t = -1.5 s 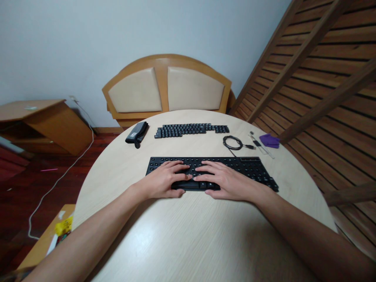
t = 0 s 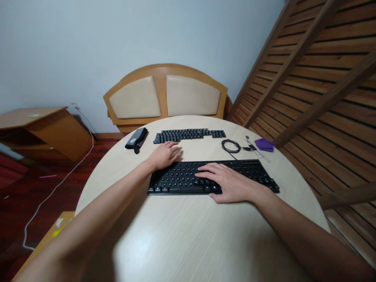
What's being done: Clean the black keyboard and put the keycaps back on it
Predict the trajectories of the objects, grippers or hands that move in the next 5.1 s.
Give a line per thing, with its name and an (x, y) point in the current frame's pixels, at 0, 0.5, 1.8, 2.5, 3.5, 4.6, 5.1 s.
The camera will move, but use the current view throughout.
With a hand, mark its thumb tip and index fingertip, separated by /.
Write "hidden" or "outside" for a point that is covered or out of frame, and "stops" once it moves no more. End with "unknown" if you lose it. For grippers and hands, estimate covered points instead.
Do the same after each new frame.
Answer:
black keycap: (182, 140) (182, 140) (190, 179) stops
left hand: (179, 154)/(181, 149) (180, 148)/(181, 141) (190, 180)/(192, 178) (190, 183)/(193, 180) (191, 184)/(194, 182) (190, 184)/(195, 185) (190, 189)/(194, 185)
right hand: (213, 194)/(195, 176) (213, 194)/(195, 176) (208, 195)/(195, 177) stops

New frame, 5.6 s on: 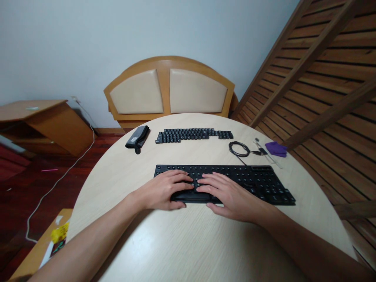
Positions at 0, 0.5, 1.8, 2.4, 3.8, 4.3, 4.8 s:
black keycap: (179, 141) (179, 141) (179, 141) (179, 141) (186, 170) (190, 181) (191, 186)
left hand: (185, 206)/(196, 189) (184, 208)/(197, 188) (180, 205)/(194, 191) (184, 164)/(187, 156) (184, 170)/(188, 170) (188, 183)/(192, 181) (190, 189)/(193, 186)
right hand: (210, 202)/(197, 192) (209, 203)/(196, 191) (214, 201)/(196, 189) (213, 203)/(197, 188) (214, 204)/(197, 188) (214, 204)/(198, 187) (214, 204)/(198, 185)

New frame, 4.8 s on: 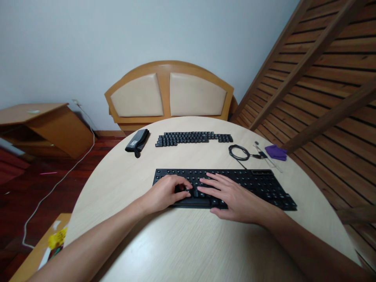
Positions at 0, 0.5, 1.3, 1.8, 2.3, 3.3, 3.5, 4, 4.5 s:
left hand: (190, 194)/(193, 191) (190, 195)/(193, 192) (189, 196)/(192, 194) (188, 195)/(194, 197) (187, 219)/(193, 178) (189, 192)/(188, 171) (189, 192)/(189, 171) (188, 191)/(190, 172) (178, 159)/(179, 153)
right hand: (214, 209)/(198, 189) (214, 209)/(198, 190) (214, 209)/(199, 190) (212, 210)/(196, 191) (204, 208)/(192, 194) stops

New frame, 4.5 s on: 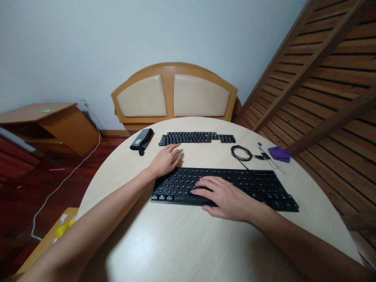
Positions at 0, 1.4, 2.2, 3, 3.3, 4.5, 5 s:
black keycap: hidden (179, 171) (187, 191) (186, 186) (186, 188) (187, 191) (187, 192)
left hand: (180, 158)/(182, 152) (177, 171)/(182, 170) (186, 193)/(190, 191) (185, 187)/(188, 185) (185, 189)/(187, 187) (187, 194)/(188, 192) (187, 195)/(188, 192)

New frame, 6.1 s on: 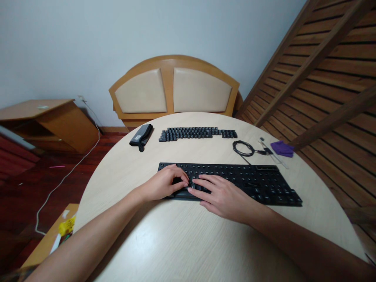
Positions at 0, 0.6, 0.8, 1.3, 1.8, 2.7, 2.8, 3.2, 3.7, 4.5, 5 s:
black keycap: hidden hidden hidden (175, 140) (175, 140) (175, 140) (175, 140) (175, 140) (176, 140) (178, 155) (182, 174)
left hand: (189, 183)/(188, 187) (188, 183)/(188, 187) (189, 183)/(188, 187) (189, 182)/(189, 186) (186, 181)/(189, 171) (188, 185)/(189, 166) (187, 180)/(188, 164) (176, 151)/(177, 141) (175, 147)/(179, 140) (176, 156)/(182, 156) (181, 175)/(186, 172)

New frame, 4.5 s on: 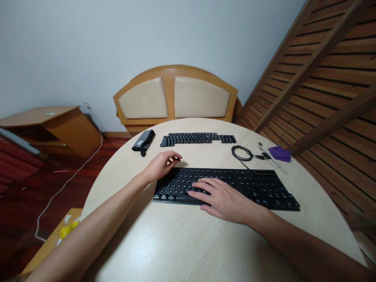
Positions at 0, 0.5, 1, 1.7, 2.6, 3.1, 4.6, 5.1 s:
black keycap: (178, 160) (182, 178) (181, 182) (182, 190) (183, 190) (181, 187) (182, 190) (182, 191)
left hand: (177, 161)/(182, 160) (181, 180)/(186, 176) (180, 185)/(183, 182) (181, 193)/(184, 191) (184, 193)/(185, 192) (180, 185)/(184, 182) (183, 187)/(184, 170) (183, 186)/(185, 170)

